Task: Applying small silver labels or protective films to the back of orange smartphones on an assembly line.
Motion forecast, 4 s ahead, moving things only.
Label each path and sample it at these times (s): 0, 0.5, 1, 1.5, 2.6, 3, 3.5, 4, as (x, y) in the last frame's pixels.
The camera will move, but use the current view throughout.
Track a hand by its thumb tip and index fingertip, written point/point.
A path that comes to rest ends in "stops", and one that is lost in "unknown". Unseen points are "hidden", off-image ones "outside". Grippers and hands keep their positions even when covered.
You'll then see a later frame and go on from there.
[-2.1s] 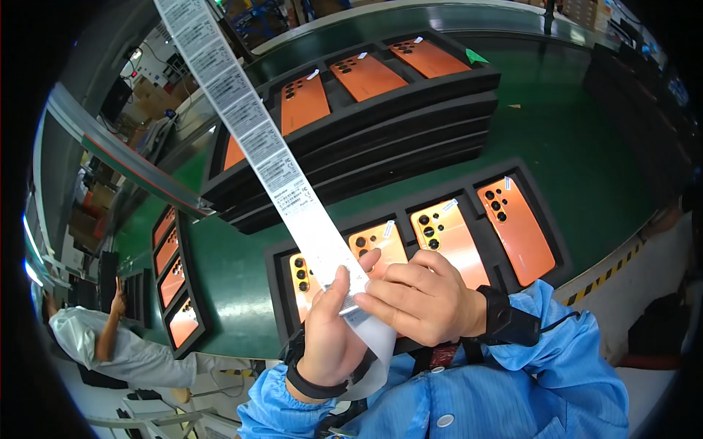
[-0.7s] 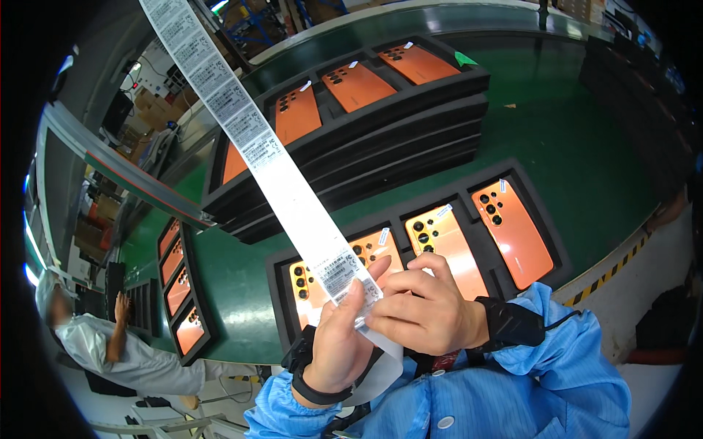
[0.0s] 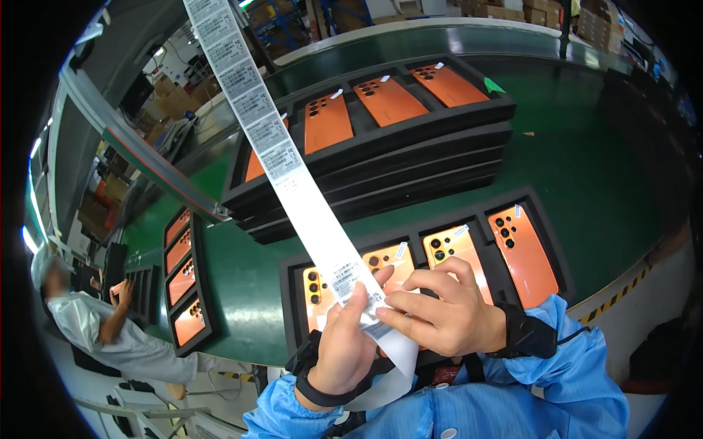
long strip of silver labels: (294, 189) (320, 177) (311, 200) (386, 125) (246, 349) (203, 369) (244, 366) (248, 355)
small silver label: (373, 316) (385, 300) (406, 302) (511, 192) (463, 255) (453, 294) stops
left hand: (356, 282)/(386, 267) (373, 258)/(406, 250) (355, 247)/(383, 238) (431, 232)/(437, 226) (407, 406)/(418, 381) (434, 436)/(441, 425) (410, 394)/(428, 382) (409, 388)/(427, 374)
right hand: (401, 317)/(391, 309) (409, 306)/(400, 293) (435, 296)/(437, 292) (525, 195)/(526, 186) (470, 249)/(465, 245) (451, 289)/(455, 284) stops

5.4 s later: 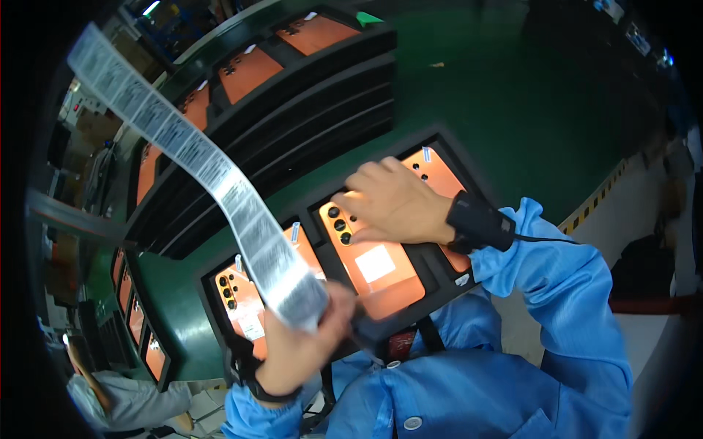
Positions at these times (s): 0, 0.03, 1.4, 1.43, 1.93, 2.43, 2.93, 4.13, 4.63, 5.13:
long strip of silver labels: (220, 178) (216, 183) (214, 200) (210, 201) (145, 147) (293, 51) (289, 98) (380, 345) (383, 342) (169, 387)
small silver label: hidden hidden (316, 343) (315, 343) (452, 175) (487, 126) (483, 122) (450, 225) stops
left hand: (348, 311)/(345, 304) (341, 287)/(337, 281) (291, 310)/(327, 284) (288, 309)/(325, 282) (189, 165)/(220, 137) (411, 161)/(416, 158) (402, 186)/(413, 175) (482, 386)/(499, 360) (487, 379)/(504, 354) (494, 369)/(508, 347)
right hand: (358, 238)/(344, 203) (357, 226)/(343, 192) (337, 333)/(309, 324) (338, 333)/(309, 325) (464, 178)/(471, 142) (498, 129)/(500, 120) (489, 130)/(488, 123) (444, 218)/(449, 214) (443, 218)/(448, 216) (437, 212)/(430, 176)

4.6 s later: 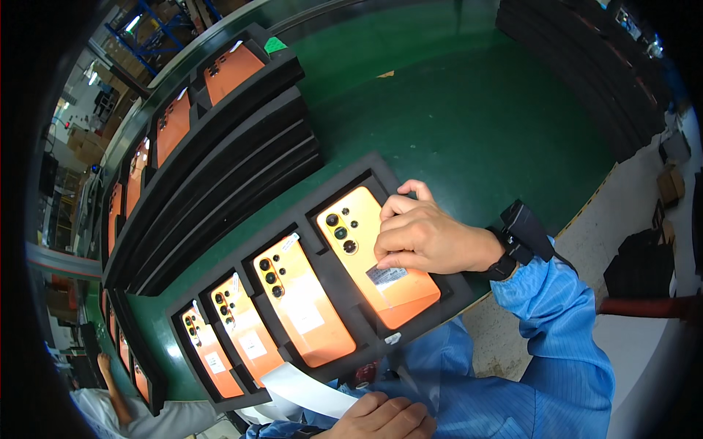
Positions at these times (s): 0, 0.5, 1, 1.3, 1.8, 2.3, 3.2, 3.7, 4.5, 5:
long strip of silver labels: (308, 393) (137, 419) (156, 149) (109, 206) hidden (101, 269) (105, 270) (100, 247) (79, 254) (106, 328)
black foam phone tray with green tape: (159, 146) (159, 146) (159, 146) (159, 146) (168, 157) (267, 314) (277, 313) (263, 325) (248, 331) (248, 331)
left hand: (415, 435)/(432, 416) (418, 430)/(430, 415) (322, 218)/(320, 189) (191, 382)/(204, 363) unknown
right hand: (383, 264)/(389, 260) (379, 254)/(366, 218) (477, 164)/(471, 137) (327, 156)/(308, 125) (205, 188)/(194, 163) (350, 373)/(331, 363) outside unknown

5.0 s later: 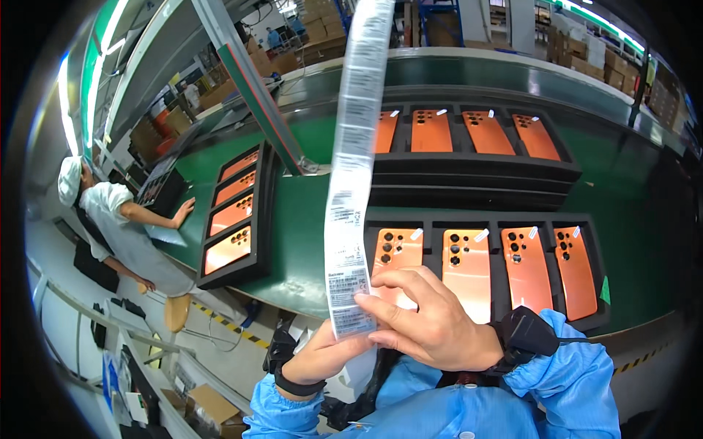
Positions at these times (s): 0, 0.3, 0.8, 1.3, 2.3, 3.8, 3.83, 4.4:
long strip of silver labels: (351, 176) (360, 176) (350, 193) (270, 169) (470, 167) (464, 145) (471, 143) (501, 118)
small silver label: (351, 318) (353, 322) (366, 322) (424, 256) (463, 234) (484, 227) (491, 226) (496, 225)
left hand: (369, 340)/(382, 314) (373, 347)/(384, 321) (352, 295)/(383, 287) (274, 212)/(297, 207) (398, 239)/(411, 236) (400, 247)/(415, 237) (406, 247)/(418, 236) (420, 231)/(422, 233)
right hand: (378, 338)/(364, 299) (372, 332)/(359, 301) (385, 327)/(373, 310) (435, 279)/(431, 255) (475, 247)/(477, 234) (499, 227)/(501, 220) (505, 227)/(506, 220) (513, 224)/(513, 218)

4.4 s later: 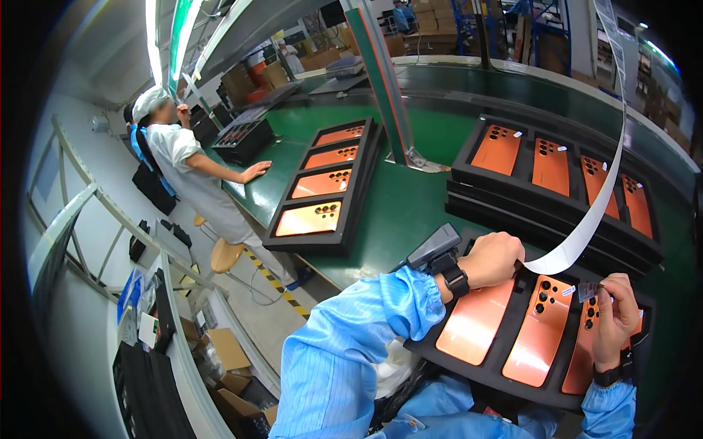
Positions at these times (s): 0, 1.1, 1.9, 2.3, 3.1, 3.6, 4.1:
long strip of silver labels: (615, 176) (622, 370) (624, 368) (624, 367) (588, 364) (606, 198) (529, 207)
small silver label: (588, 291) (475, 316) (476, 321) (476, 321) (476, 314) stops
left hand: (508, 265)/(509, 267) (420, 435)/(427, 426) unknown
right hand: (597, 292)/(600, 286) (483, 311)/(486, 308) (483, 317)/(488, 315) (483, 317)/(487, 316) (469, 325)/(481, 283) (537, 254)/(548, 231) (490, 335)/(514, 295)

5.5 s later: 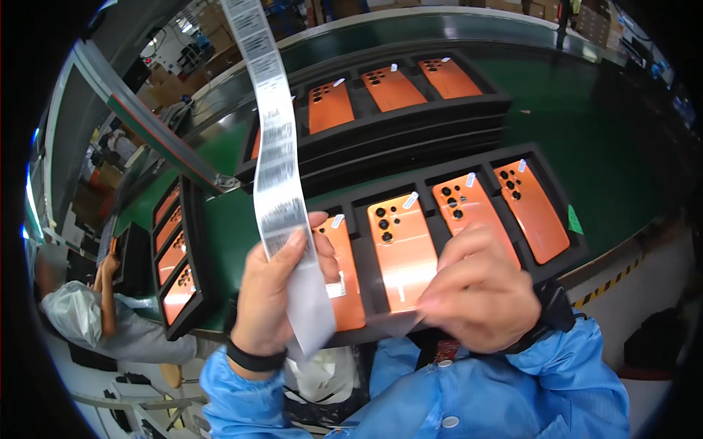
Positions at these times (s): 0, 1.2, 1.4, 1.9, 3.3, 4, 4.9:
long strip of silver labels: (279, 170) (205, 206) (142, 312) (108, 326) (132, 326) (355, 131) (320, 141)
small silver label: (400, 323) (443, 206) (419, 244) (412, 266) (412, 265) (419, 263) hidden
left hand: (300, 233)/(324, 219) (369, 348)/(374, 342) (383, 400)/(356, 402) (407, 411)/(399, 409) (391, 414)/(390, 406) (383, 275)/(379, 269) (394, 272)/(412, 249)
right hand: (418, 319)/(415, 303) (450, 207)/(446, 203) (414, 246)/(414, 240) (409, 267)/(411, 262) (409, 265)/(414, 263) (391, 223)/(383, 178) (410, 295)/(395, 269)

